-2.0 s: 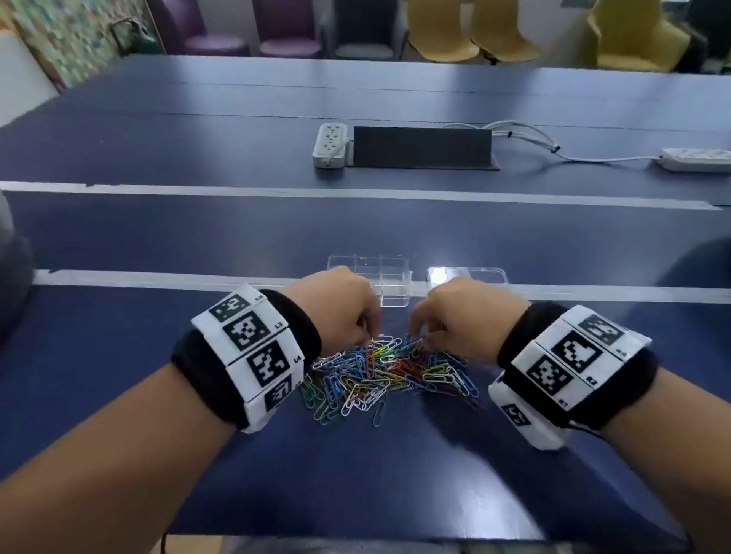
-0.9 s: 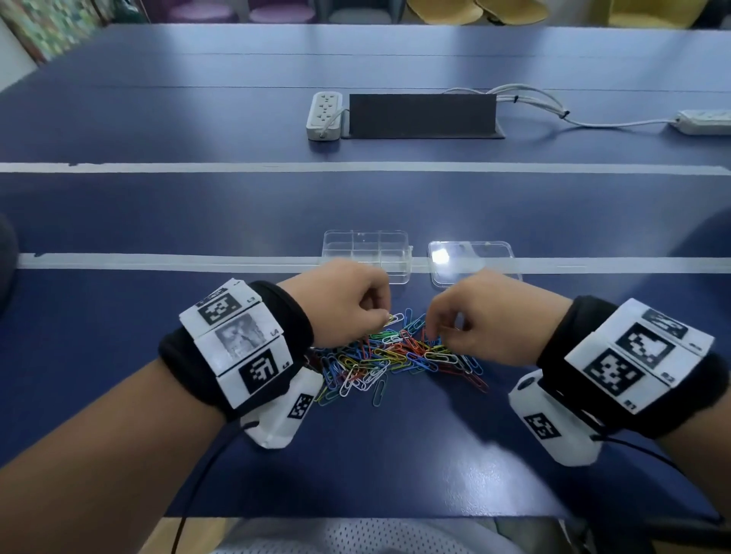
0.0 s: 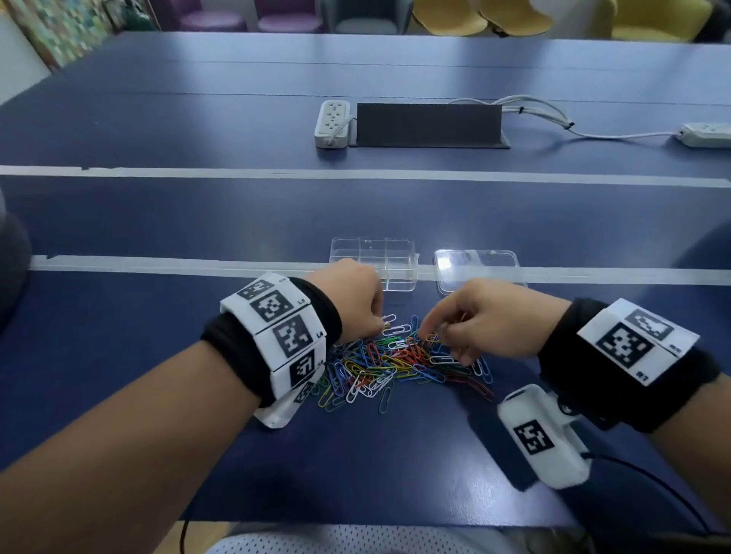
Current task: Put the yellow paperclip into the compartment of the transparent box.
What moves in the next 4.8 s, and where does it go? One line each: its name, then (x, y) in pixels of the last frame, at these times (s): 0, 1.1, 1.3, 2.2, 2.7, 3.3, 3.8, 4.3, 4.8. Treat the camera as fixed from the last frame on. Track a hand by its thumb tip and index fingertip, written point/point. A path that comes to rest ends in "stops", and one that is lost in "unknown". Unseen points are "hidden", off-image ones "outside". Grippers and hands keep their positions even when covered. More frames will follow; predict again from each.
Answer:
yellow paperclip: hidden hidden hidden (302, 327) (307, 332) (298, 300) (312, 302) (313, 302) (320, 308)
yellow paperclip: hidden hidden hidden hidden hidden hidden hidden (369, 289) (391, 275)
left hand: (388, 316)/(380, 322) (395, 250)/(402, 227) (396, 240)/(417, 228) (290, 326)/(310, 315) (303, 324)/(308, 323) (288, 305)/(281, 316) (300, 323)/(293, 316) (303, 330)/(295, 314) (304, 334)/(305, 321)
right hand: (445, 329)/(415, 339) (409, 235)/(401, 209) (432, 244)/(413, 215) (393, 341)/(390, 349) (390, 310)/(368, 331) (355, 293)/(344, 311) (334, 320)/(349, 317) (360, 273)/(368, 297) (385, 257)/(376, 264)

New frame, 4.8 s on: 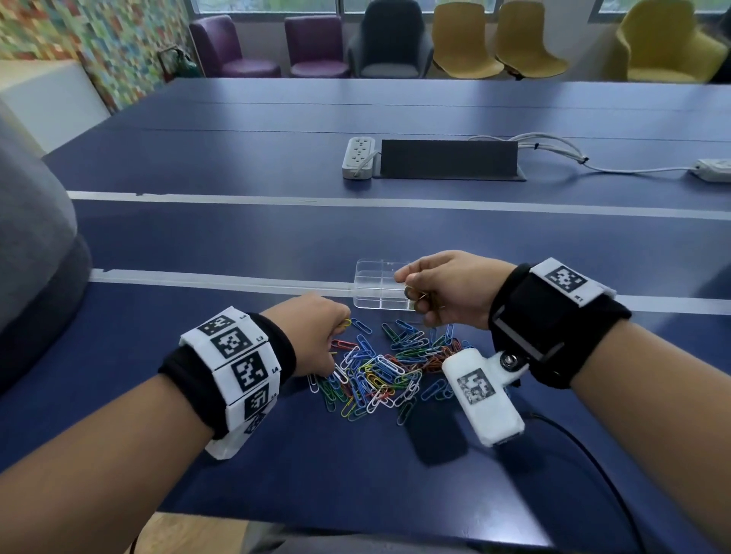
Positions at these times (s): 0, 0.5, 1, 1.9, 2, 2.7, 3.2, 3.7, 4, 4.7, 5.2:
yellow paperclip: (345, 323) (373, 286) (413, 247) hidden hidden hidden hidden hidden hidden hidden hidden
yellow paperclip: (412, 295) (408, 261) hidden hidden hidden hidden hidden hidden hidden hidden hidden
left hand: (329, 348)/(331, 335) (360, 316)/(359, 300) (409, 278)/(409, 264) (427, 282)/(418, 272) (429, 294)/(422, 293) (428, 367)/(427, 332) (445, 343)/(430, 348) (399, 330)/(402, 324) (363, 337)/(370, 345) (347, 370)/(358, 354) (352, 376)/(363, 363)
right hand: (407, 278)/(399, 284) (401, 244)/(387, 254) (423, 255)/(411, 260) (455, 308)/(446, 314) (444, 347)/(444, 343) (452, 346)/(452, 341) (454, 333)/(471, 342) (455, 341)/(467, 337) (449, 343)/(459, 337) (377, 352)/(386, 361) (372, 347)/(376, 357)

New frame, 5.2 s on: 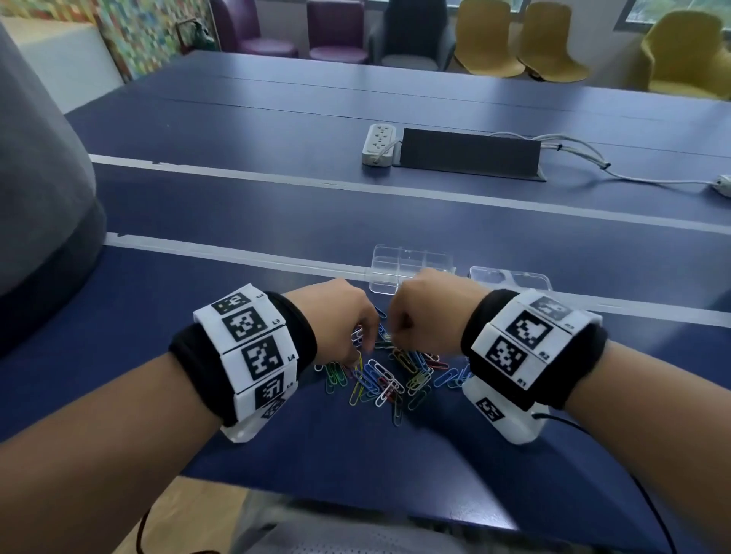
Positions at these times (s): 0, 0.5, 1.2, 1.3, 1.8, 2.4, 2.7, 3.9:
left hand: (366, 356)/(377, 345) (368, 339)/(371, 341) (428, 266)/(441, 244) (433, 263)/(447, 238) (441, 251)/(459, 231) (391, 354)/(381, 347) (369, 397)/(344, 374) (400, 336)/(404, 347)
right hand: (389, 329)/(391, 341) (409, 322)/(415, 332) (455, 260)/(438, 258) (460, 264)/(440, 253) (473, 266)/(448, 258) (445, 285)/(429, 285) (396, 365)/(396, 358) (430, 357)/(407, 364)

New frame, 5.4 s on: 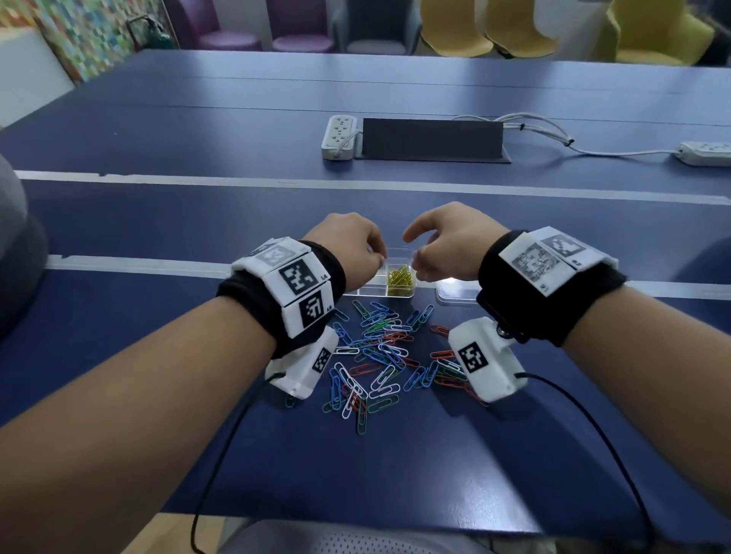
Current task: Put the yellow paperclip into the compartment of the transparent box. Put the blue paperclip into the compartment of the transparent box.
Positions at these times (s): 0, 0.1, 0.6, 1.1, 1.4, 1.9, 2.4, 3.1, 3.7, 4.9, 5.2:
left hand: (383, 249)/(389, 257) (379, 260)/(378, 267) (354, 305)/(360, 299) (386, 307)/(384, 294) (370, 293)/(369, 296) (362, 309)/(361, 305) (356, 283)/(355, 290) (347, 298)/(342, 299) (325, 295)/(328, 301) (331, 261)/(346, 252) (344, 256)/(350, 236)
right hand: (419, 261)/(397, 244) (424, 262)/(399, 258) (435, 307)/(403, 310) (430, 318)/(405, 319) (419, 303)/(400, 312) (407, 300)/(403, 300) (404, 304)/(398, 308) (365, 305)/(369, 306) (391, 296)/(357, 302) (362, 281)/(380, 276) (363, 267)/(371, 259)

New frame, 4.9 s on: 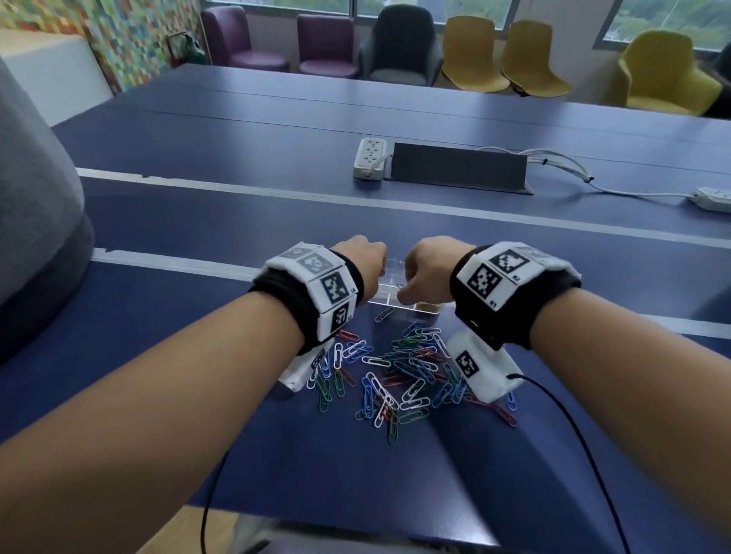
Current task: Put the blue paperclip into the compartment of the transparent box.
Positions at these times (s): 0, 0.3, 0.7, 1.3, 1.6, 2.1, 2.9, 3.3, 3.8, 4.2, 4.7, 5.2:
left hand: (366, 275)/(378, 267) (379, 271)/(384, 252) (383, 265)/(385, 237) (361, 260)/(377, 233) (359, 273)/(375, 250) (358, 288)/(363, 276) (363, 348)/(357, 340) (365, 348)/(361, 329) (346, 334)/(348, 325) (328, 352)/(332, 339) (322, 356)/(333, 354) (325, 354)/(330, 351)
right hand: (395, 295)/(411, 292) (396, 283)/(403, 276) (395, 267)/(401, 270) (382, 251)/(371, 257) (397, 263)/(388, 266) (392, 287)/(379, 283) (394, 327)/(385, 322) (379, 322)/(365, 326) (357, 347)/(356, 333) (353, 347)/(355, 336) (339, 309)/(349, 317) (330, 328)/(333, 317)

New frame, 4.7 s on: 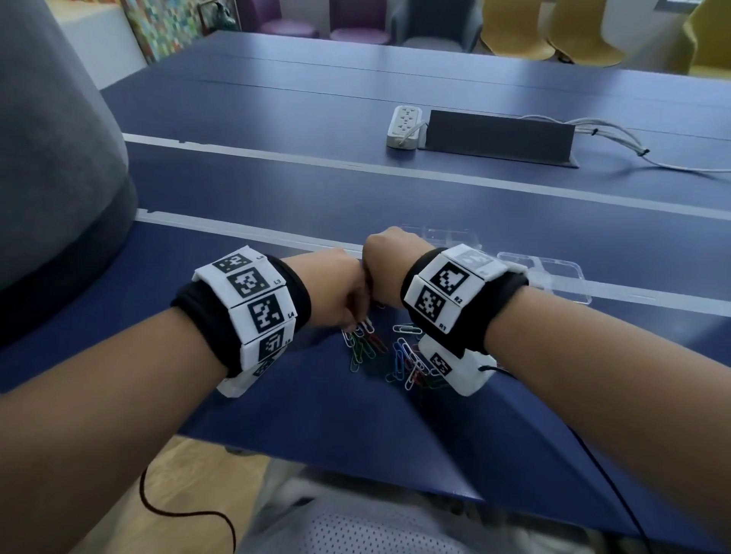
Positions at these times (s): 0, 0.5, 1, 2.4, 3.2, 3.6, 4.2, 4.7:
left hand: (354, 319)/(365, 318) (358, 317)/(362, 315) (377, 268)/(384, 272) (403, 254)/(433, 229) (419, 286)/(408, 250) (422, 257)/(426, 244) (477, 304)/(483, 305) (462, 308)/(457, 300)
right hand: (373, 274)/(383, 282) (362, 292)/(365, 283) (404, 252)/(392, 259) (454, 238)/(427, 248) (519, 329)/(498, 325) (521, 297)/(503, 305) (536, 332)/(526, 329) (559, 349)/(553, 361)

